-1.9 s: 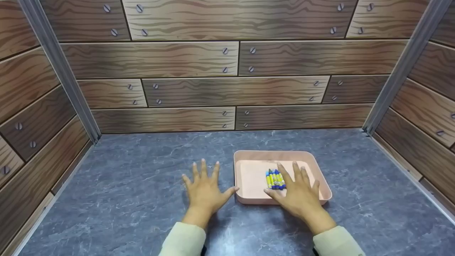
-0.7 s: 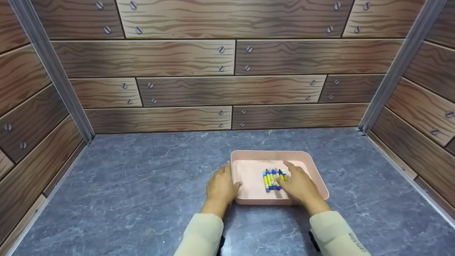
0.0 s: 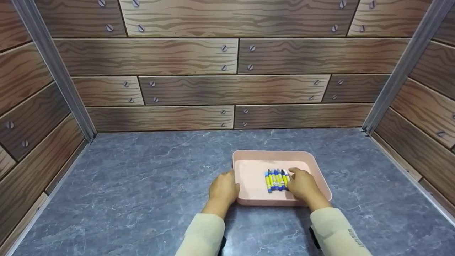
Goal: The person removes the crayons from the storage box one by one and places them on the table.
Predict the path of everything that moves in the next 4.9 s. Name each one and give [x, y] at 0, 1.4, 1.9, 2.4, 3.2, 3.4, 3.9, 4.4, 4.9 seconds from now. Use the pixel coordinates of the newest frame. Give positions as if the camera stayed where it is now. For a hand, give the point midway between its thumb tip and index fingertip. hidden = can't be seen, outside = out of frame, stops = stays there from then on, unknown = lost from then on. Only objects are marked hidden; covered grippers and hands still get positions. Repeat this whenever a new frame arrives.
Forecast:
pink plastic tray: [280, 178] [253, 187] [242, 194] [234, 198] [229, 201] [226, 203] stops
white crayon with yellow wrapper: [288, 179] [265, 185] [256, 185] [265, 182] [290, 200] [287, 204] [281, 210] [283, 214] [283, 214]
left hand: [243, 182] [214, 191] [201, 196] [194, 202] [189, 204] [186, 206] stops
right hand: [295, 178] [271, 187] [264, 188] [274, 186] [296, 203] [294, 206] [289, 211] [289, 206] [278, 187]

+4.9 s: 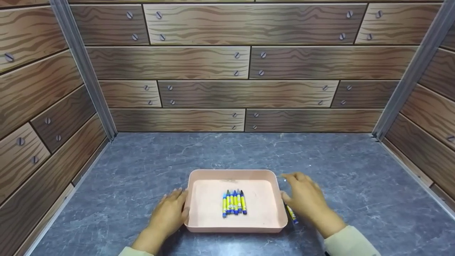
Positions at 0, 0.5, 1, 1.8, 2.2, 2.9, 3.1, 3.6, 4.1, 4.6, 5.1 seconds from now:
black crayon with yellow wrapper: [243, 202] [243, 202] [243, 202] [243, 201] [245, 200] [263, 185] [275, 184] [299, 199] [301, 210] stops
right hand: [286, 184] [262, 190] [252, 196] [251, 200] [252, 202] [269, 186] [280, 183] [303, 199] [305, 209] [306, 208] [301, 190]

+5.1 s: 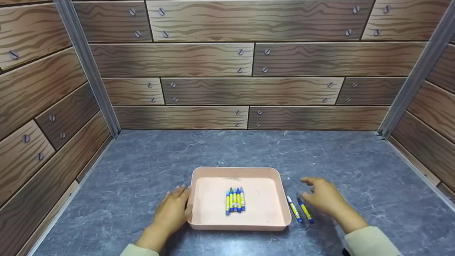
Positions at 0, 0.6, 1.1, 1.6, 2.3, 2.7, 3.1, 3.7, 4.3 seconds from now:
gray crayon with yellow wrapper: [242, 199] [242, 199] [242, 199] [242, 199] [242, 196] [243, 196] [244, 196] [250, 184] [276, 176]
right hand: [305, 189] [286, 180] [266, 184] [253, 191] [249, 196] [250, 198] [252, 199] [257, 185] [283, 179]

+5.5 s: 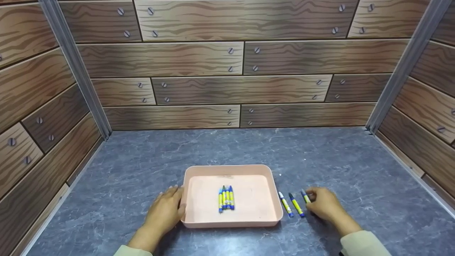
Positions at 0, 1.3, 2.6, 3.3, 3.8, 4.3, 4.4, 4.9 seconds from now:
blue crayon with yellow wrapper: [232, 197] [232, 197] [232, 197] [232, 197] [232, 197] [235, 197] [235, 197] [239, 189]
right hand: [313, 200] [301, 177] [252, 182] [240, 191] [239, 194] [241, 197] [241, 197] [244, 188]

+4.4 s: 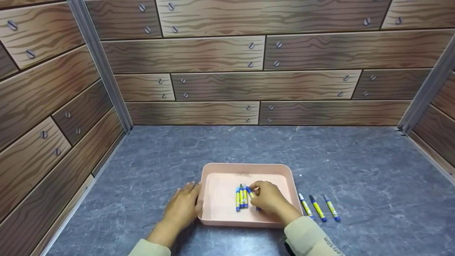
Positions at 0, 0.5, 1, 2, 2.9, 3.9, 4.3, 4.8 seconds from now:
blue crayon with yellow wrapper: [252, 196] [257, 188] [280, 174] [339, 200] [345, 209] stops
right hand: [258, 197] [262, 188] [284, 173] [343, 198] [348, 196] [311, 169] [290, 171] [270, 179]

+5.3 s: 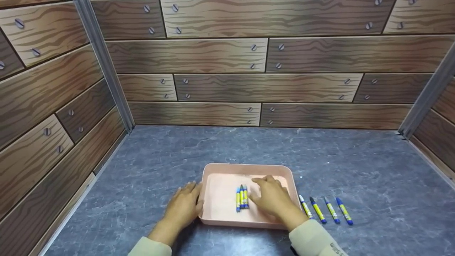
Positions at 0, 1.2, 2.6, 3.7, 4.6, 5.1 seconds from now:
gray-blue crayon with yellow wrapper: [246, 197] [247, 195] [286, 173] [352, 207] [355, 212] [355, 212]
right hand: [256, 188] [253, 196] [290, 175] [357, 206] [361, 203] [355, 178]

